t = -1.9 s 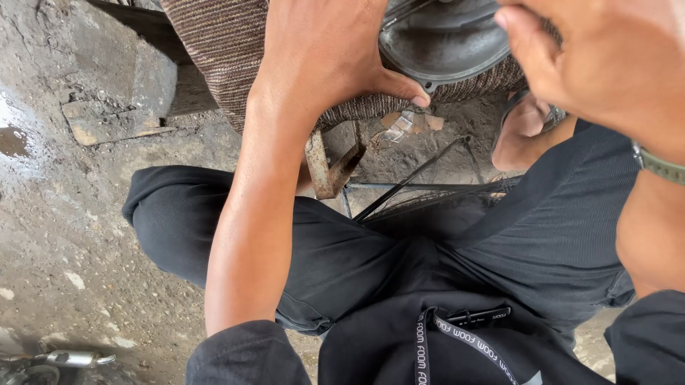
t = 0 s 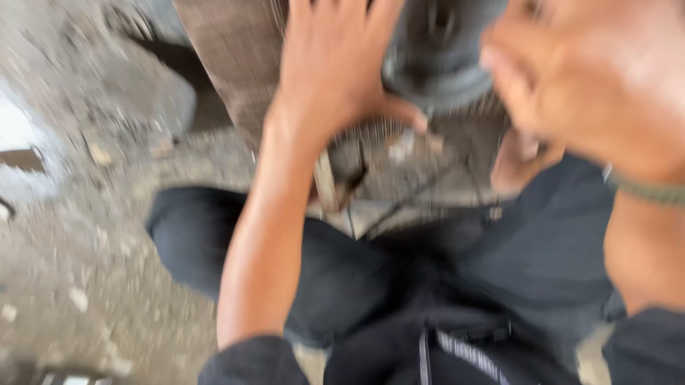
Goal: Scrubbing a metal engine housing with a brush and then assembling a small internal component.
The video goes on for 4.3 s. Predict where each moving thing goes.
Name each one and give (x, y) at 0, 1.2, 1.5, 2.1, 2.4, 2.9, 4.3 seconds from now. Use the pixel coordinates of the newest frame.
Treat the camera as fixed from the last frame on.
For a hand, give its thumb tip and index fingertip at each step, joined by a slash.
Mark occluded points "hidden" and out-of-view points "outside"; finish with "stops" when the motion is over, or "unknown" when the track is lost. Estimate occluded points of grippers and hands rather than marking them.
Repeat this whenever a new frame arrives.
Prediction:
round grey metal engine housing: (444, 45) (447, 14) stops
small black scrubbing brush: (471, 73) (480, 34) (483, 36) (456, 58) (467, 49) (465, 54) (455, 58)
right hand: (498, 52)/(520, 59) (516, 27)/(518, 16) (511, 32)/(515, 22) (484, 54)/(504, 61) (491, 43)/(507, 46) (493, 51)/(511, 53) (484, 55)/(504, 60)

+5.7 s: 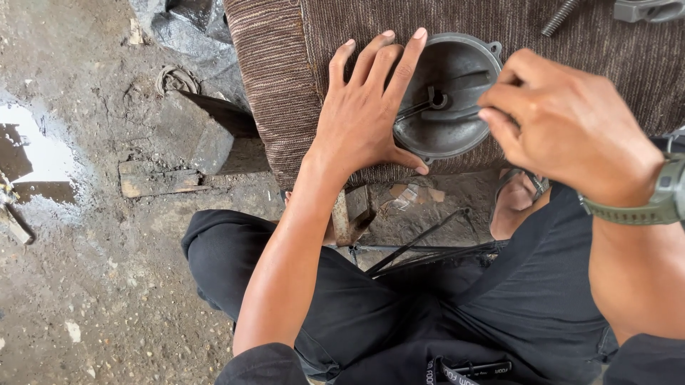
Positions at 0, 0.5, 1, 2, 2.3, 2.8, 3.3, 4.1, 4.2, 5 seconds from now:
round grey metal engine housing: (445, 96) (446, 96) (450, 97) (432, 26) (429, 40) (427, 16) (424, 23) (427, 28) stops
small black scrubbing brush: (466, 113) (478, 88) (501, 61) outside outside outside outside outside outside (448, 5)
left hand: (423, 178)/(416, 37) (422, 174)/(431, 39) (414, 161)/(436, 48) outside/(375, 39) outside outside outside (417, 50)/outside (427, 84)/outside (429, 92)/outside
right hand: (486, 113)/(492, 110) (499, 85)/(503, 76) (524, 60)/(523, 47) outside outside outside outside outside outside (465, 5)/(467, 0)

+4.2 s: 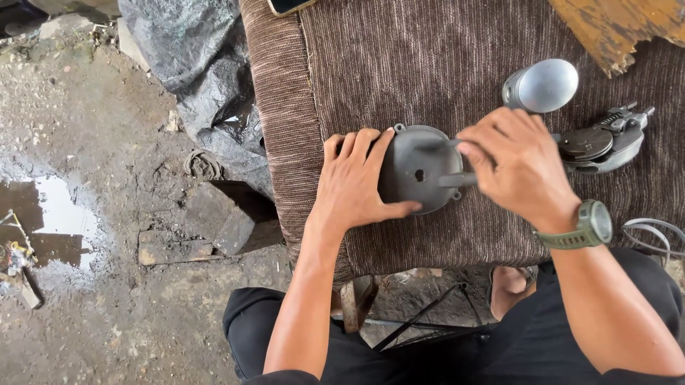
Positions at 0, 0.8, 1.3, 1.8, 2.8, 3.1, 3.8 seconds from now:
small black scrubbing brush: (449, 143) (434, 158) (446, 150) (451, 146) (441, 157) (434, 162) (440, 155)
left hand: (422, 209)/(388, 132) (424, 212)/(400, 123) stops
right hand: (464, 144)/(461, 143) (447, 160)/(448, 156) (456, 151)/(460, 150) (463, 147)/(469, 145) (451, 158)/(456, 156) (444, 163)/(447, 160) (450, 158)/(453, 156)

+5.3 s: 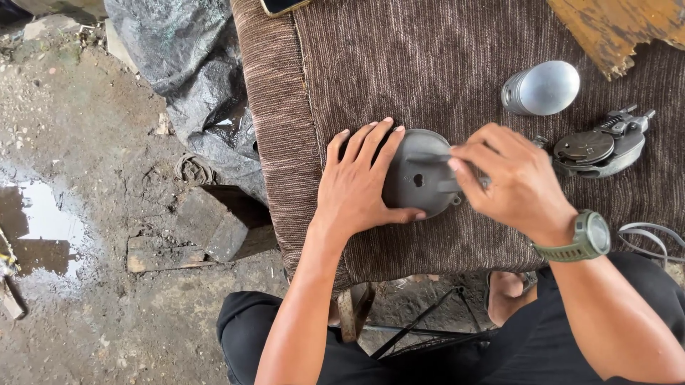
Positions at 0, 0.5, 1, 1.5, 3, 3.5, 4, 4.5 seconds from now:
small black scrubbing brush: (443, 158) (434, 170) (450, 153) (444, 156) (444, 159) (446, 159) (450, 154) (437, 167)

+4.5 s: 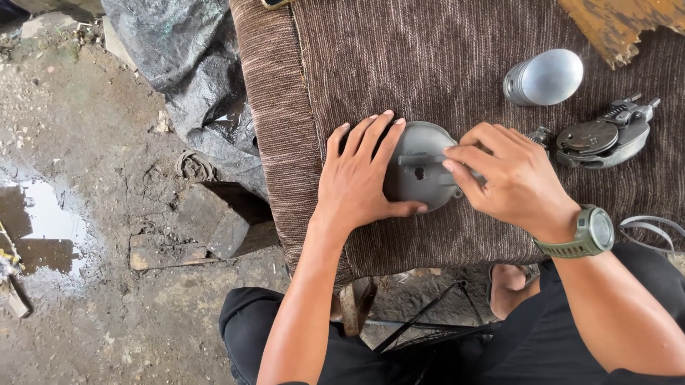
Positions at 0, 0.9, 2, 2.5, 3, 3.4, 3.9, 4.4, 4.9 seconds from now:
small black scrubbing brush: (438, 159) (451, 147) (446, 153) (452, 146) (438, 160) (436, 162) (443, 156) (452, 146) (436, 163)
right hand: (448, 161)/(449, 154) (461, 149)/(465, 146) (454, 156)/(459, 151) (463, 147)/(465, 140) (447, 163)/(452, 158) (445, 165)/(449, 160) (451, 159)/(454, 153) (463, 148)/(464, 142) (446, 167)/(447, 160)

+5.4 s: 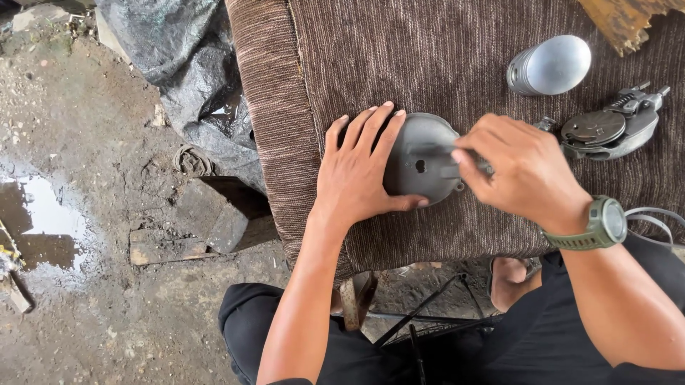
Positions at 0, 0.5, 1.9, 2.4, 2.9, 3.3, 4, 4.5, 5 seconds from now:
small black scrubbing brush: (445, 152) (449, 145) (445, 155) (443, 157) (431, 170) (435, 163) (430, 160) (445, 144) (424, 166)
left hand: (428, 203)/(399, 112) (428, 203)/(399, 112) (428, 203)/(399, 112) (428, 205)/(399, 111) (427, 204)/(398, 113) (427, 204)/(398, 112) (417, 201)/(401, 109) (413, 213)/(399, 112) (410, 209)/(396, 112)
right hand: (455, 151)/(462, 151) (460, 147)/(467, 146) (459, 155)/(466, 156) (457, 156)/(464, 165) (441, 169)/(448, 173) (445, 162)/(455, 168) (434, 165)/(447, 165) (452, 146)/(461, 147) (433, 170)/(439, 165)

